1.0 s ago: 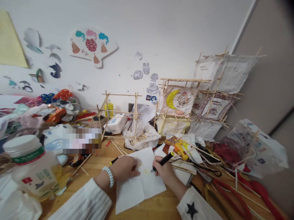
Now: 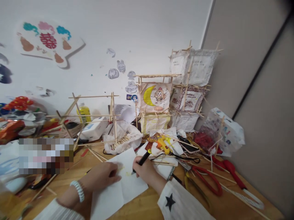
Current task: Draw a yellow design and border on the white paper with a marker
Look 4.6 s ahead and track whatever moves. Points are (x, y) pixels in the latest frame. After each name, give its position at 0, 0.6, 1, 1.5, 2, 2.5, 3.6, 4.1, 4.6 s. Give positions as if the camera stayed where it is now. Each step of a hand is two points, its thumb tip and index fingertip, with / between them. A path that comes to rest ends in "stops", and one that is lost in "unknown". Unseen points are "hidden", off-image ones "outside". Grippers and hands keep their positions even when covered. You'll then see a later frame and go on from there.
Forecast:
black marker with yellow end: (142, 161) (130, 180) (128, 179) (128, 187) (129, 190) (128, 183) (142, 171) (148, 164) (150, 165)
white paper sheet with yellow drawing: (119, 185) (123, 180) (123, 175) (119, 182) (116, 187) (117, 182) (121, 180) (131, 167) (134, 169)
left hand: (120, 177)/(113, 179) (121, 174)/(113, 178) (121, 172)/(112, 178) (118, 173)/(113, 178) (117, 174)/(112, 179) (117, 166)/(113, 172) (111, 157)/(113, 159) (116, 152)/(115, 149) (122, 164)/(122, 167)
right hand: (135, 166)/(134, 170) (133, 166)/(126, 163) (132, 164)/(128, 163) (126, 176)/(126, 172) (133, 174)/(129, 176) (132, 169)/(128, 167) (138, 156)/(136, 151) (144, 150)/(142, 146) (145, 150)/(142, 145)

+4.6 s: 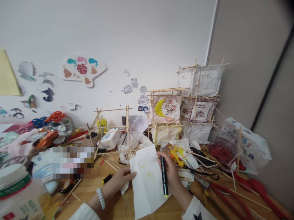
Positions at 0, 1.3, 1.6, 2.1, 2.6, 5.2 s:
black marker with yellow end: (164, 176) (172, 169) (173, 177) (162, 191) (161, 191) (162, 194)
white paper sheet with yellow drawing: (149, 180) (150, 180) (147, 184) (140, 186) hidden (138, 195)
left hand: (138, 173)/(137, 177) (139, 177)/(133, 187) (136, 176)/(133, 187) (131, 184)/(129, 188) unknown
right hand: (159, 160)/(156, 155) (165, 157)/(164, 152) (159, 168)/(155, 163) (146, 189)/(144, 188) (143, 194)/(146, 193) (146, 188)/(147, 191)

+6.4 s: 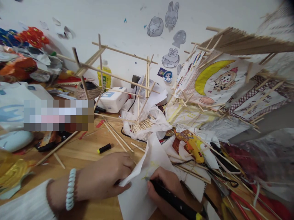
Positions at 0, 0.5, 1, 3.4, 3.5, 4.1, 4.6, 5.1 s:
black marker with yellow end: (174, 199) (179, 190) (179, 184) (179, 181) (180, 180) (179, 182) (175, 183) (171, 177)
right hand: (150, 184)/(150, 186) (157, 175)/(158, 180) (157, 168)/(158, 173) (158, 169)/(159, 173) (160, 168)/(161, 173) (157, 170)/(157, 175) (153, 180)/(150, 176) (151, 174)/(151, 182)

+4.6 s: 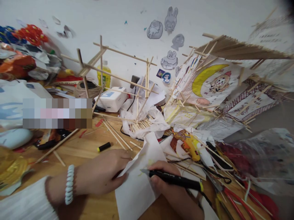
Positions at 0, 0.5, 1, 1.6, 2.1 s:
black marker with yellow end: (172, 179) (168, 174) (168, 174) (170, 174) (193, 168)
white paper sheet with yellow drawing: (139, 180) (138, 181) (138, 182) (138, 183) (145, 172)
left hand: (127, 175)/(131, 178) (124, 178)/(129, 181) (123, 178)/(128, 180) (124, 178)/(128, 180) (132, 159)/(129, 159)
right hand: (151, 176)/(148, 173) (149, 171)/(149, 179) (151, 172)/(154, 182) (151, 173)/(152, 183) (178, 151)/(172, 152)

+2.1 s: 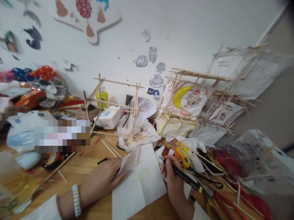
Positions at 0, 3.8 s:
black marker with yellow end: (181, 174) (183, 193)
right hand: (168, 160)/(163, 162) (167, 196)/(164, 189)

